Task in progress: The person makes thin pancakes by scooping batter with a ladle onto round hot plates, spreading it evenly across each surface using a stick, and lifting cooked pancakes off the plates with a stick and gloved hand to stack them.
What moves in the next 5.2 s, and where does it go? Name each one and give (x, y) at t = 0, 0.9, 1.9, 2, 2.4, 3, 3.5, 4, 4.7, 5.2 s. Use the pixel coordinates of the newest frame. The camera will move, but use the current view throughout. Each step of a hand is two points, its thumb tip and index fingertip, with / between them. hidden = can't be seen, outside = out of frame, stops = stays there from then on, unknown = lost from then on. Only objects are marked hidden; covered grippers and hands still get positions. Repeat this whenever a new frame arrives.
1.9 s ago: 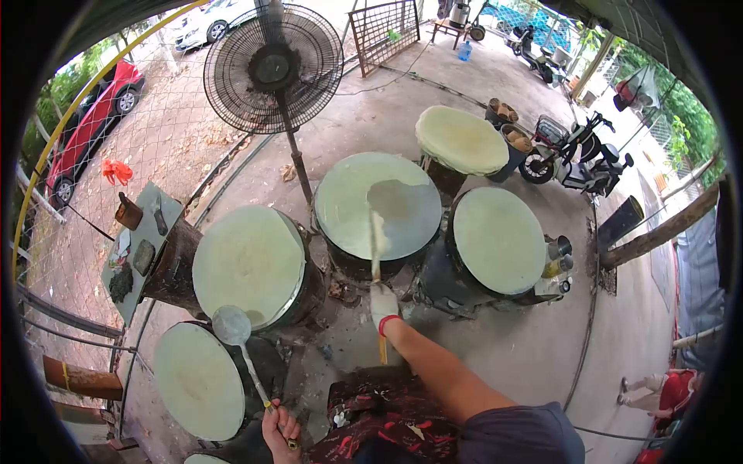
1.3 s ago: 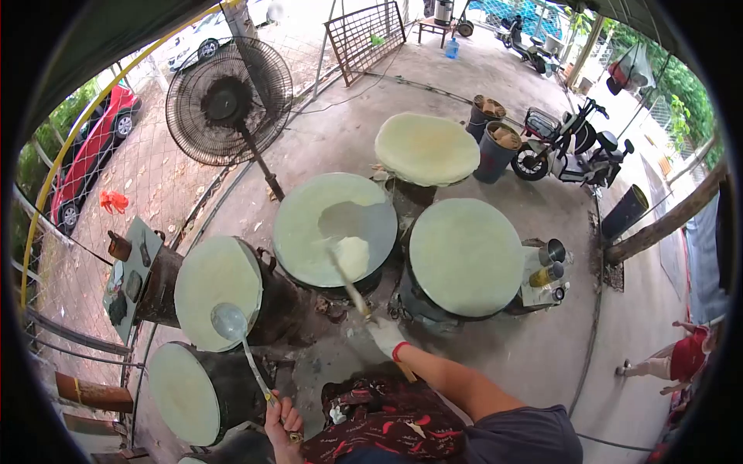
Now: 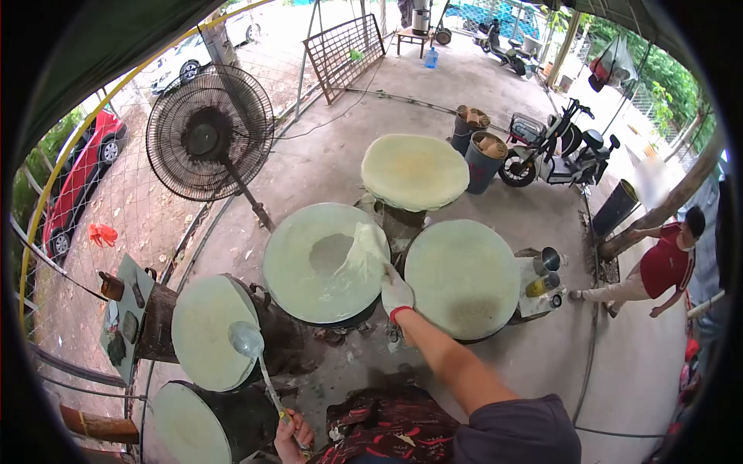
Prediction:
metal ladle with yellow handle: (259, 358) (300, 338) (307, 306) (311, 304) (291, 317) (267, 453) outside outside outside outside
long flat spreading stick: (384, 261) (384, 254) (361, 296) (344, 306) (346, 312) (302, 316) (180, 388) (174, 375) (159, 372) (157, 392)
left hand: (289, 417)/(292, 413) (319, 396)/(319, 389) (338, 344)/(331, 346) (345, 338)/(341, 341) (310, 368)/(315, 364) outside outside outside outside outside
right hand: (385, 276)/(387, 265) (388, 272)/(385, 266) (381, 323)/(377, 319) (368, 330)/(363, 325) (362, 318)/(357, 311) (305, 327)/(303, 321) (198, 400)/(198, 392) (184, 386)/(187, 385) (168, 383)/(171, 377) (168, 397)/(171, 390)

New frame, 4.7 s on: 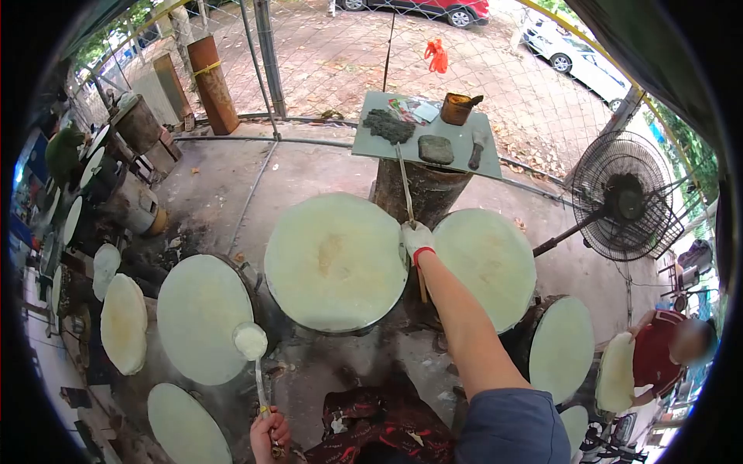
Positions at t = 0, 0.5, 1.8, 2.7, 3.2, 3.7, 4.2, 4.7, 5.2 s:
metal ladle with yellow handle: (258, 367) (251, 365) (336, 375) outside outside outside outside outside hidden
long flat spreading stick: (410, 209) (382, 209) (534, 280) (66, 337) (53, 356) (121, 374) outside outside hidden
thin round pancake: (337, 262) (335, 261) (478, 273) (171, 365) (85, 317) (123, 322) stops
thin round pancake: (485, 267) (485, 267) hidden (168, 369) (79, 325) hidden hidden hidden hidden
left hand: (273, 412)/(271, 417) (266, 407)/(266, 413) (350, 427)/(351, 420) outside outside outside outside outside unknown
right hand: (404, 225)/(408, 225) (389, 232)/(394, 230) (530, 273)/(531, 270) (102, 370)/(108, 359) (58, 336)/(58, 331) (121, 359)/(121, 356) (170, 463)/(164, 462) outside unknown

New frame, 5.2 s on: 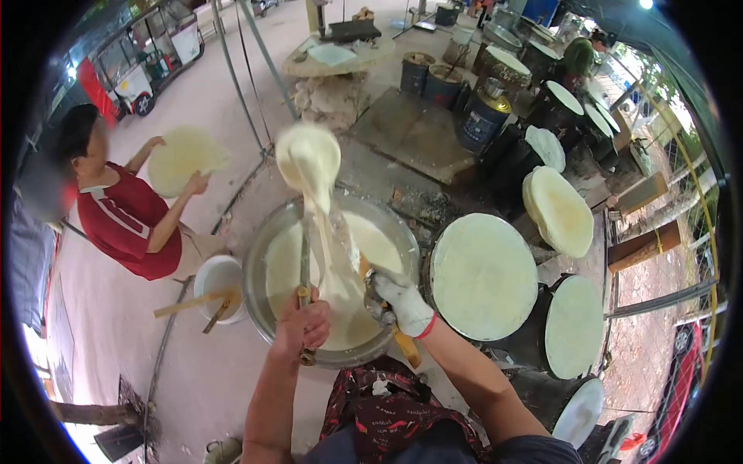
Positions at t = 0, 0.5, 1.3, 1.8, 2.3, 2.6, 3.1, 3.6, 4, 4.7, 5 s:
metal ladle with yellow handle: (306, 220) (455, 325) outside outside outside outside outside outside outside (577, 463) outside
long flat spreading stick: (366, 273) (491, 330) outside outside outside outside outside outside outside outside outside
left hand: (320, 303)/(314, 299) (429, 380)/(423, 378) outside outside outside outside outside (577, 458)/outside (573, 461)/(579, 462) outside outside
right hand: (376, 279)/(363, 270) (500, 357)/(491, 341) outside outside outside outside outside outside outside outside outside

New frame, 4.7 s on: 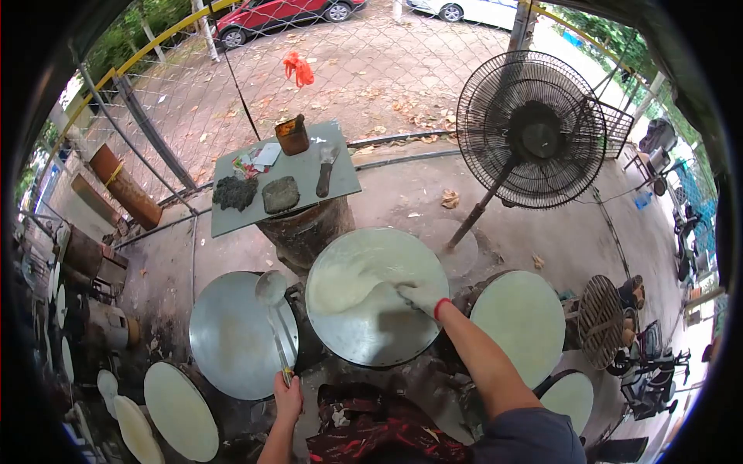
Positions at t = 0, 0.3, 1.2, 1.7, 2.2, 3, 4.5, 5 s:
metal ladle with yellow handle: (275, 319) (320, 348) (335, 376) (221, 392) (196, 411) (305, 436) (360, 405) (351, 387)
long flat spreading stick: (398, 288) (425, 298) (396, 350) (337, 369) (356, 381) (420, 381) (426, 322) (417, 326)
left hand: (296, 378)/(293, 377) (325, 413)/(315, 408) (327, 436)/(321, 428) (243, 451)/(243, 444) (227, 463)/(224, 455) outside (353, 452)/(358, 449) (363, 431)/(358, 433)
right hand: (397, 300)/(393, 298) (432, 300)/(428, 302) (420, 362)/(414, 358) (332, 384)/(334, 377) (344, 391)/(344, 386) (432, 398)/(431, 392) (437, 336)/(435, 326) (432, 340)/(428, 335)

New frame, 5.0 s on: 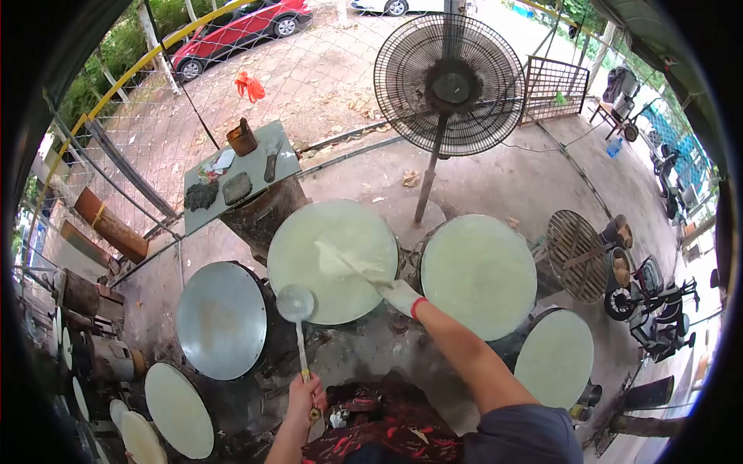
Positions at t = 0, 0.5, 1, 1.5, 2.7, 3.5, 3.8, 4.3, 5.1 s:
metal ladle with yellow handle: (300, 331) (310, 312) (253, 346) (214, 302) (171, 327) (151, 357) (148, 368) (157, 413) (182, 421)
long flat spreading stick: (366, 276) (355, 310) (342, 313) (263, 307) (213, 313) (208, 330) (202, 324) (231, 334) (227, 328)
left hand: (318, 377)/(314, 380) (326, 343)/(323, 349) (278, 393)/(278, 392) (228, 340)/(223, 337) (173, 371)/(167, 356) (176, 401)/(171, 393) (176, 397)/(175, 393) (192, 430)/(190, 427) (218, 440)/(214, 435)
right hand: (381, 287)/(380, 285) (373, 330)/(370, 323) (357, 333)/(353, 322) (275, 328)/(278, 315) (217, 324)/(226, 318) (214, 325)/(221, 323) (210, 323)/(216, 322) (236, 319)/(241, 322) (232, 316)/(242, 319)

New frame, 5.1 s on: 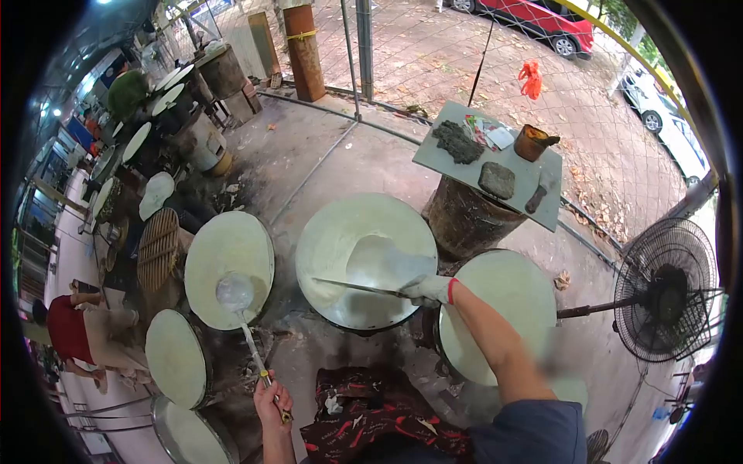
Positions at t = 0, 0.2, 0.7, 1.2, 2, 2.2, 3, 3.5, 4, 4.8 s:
metal ladle with yellow handle: (246, 329) (243, 332) (205, 354) (194, 362) (235, 370) (260, 370) (284, 354) (265, 348) (285, 341) (320, 349)
long flat spreading stick: (383, 291) (407, 277) (299, 340) (321, 341) (382, 341) (385, 352) (419, 325) (420, 314) (393, 335) (402, 305)
left hand: (273, 382)/(271, 371) (265, 388)/(265, 376) (214, 405)/(218, 396) (198, 413)/(201, 406) (245, 425)/(248, 418) (275, 430)/(279, 422) (292, 423)/(294, 413) (268, 413)/(273, 402) (281, 403)/(284, 394) (316, 400)/(320, 397)
right hand: (402, 292)/(404, 298) (413, 284)/(411, 285) (302, 354)/(303, 345) (310, 351)/(319, 347) (377, 361)/(380, 355) (389, 374)/(389, 369) (421, 352)/(426, 344) (410, 326)/(413, 316) (400, 358)/(403, 346) (411, 315)/(407, 304)

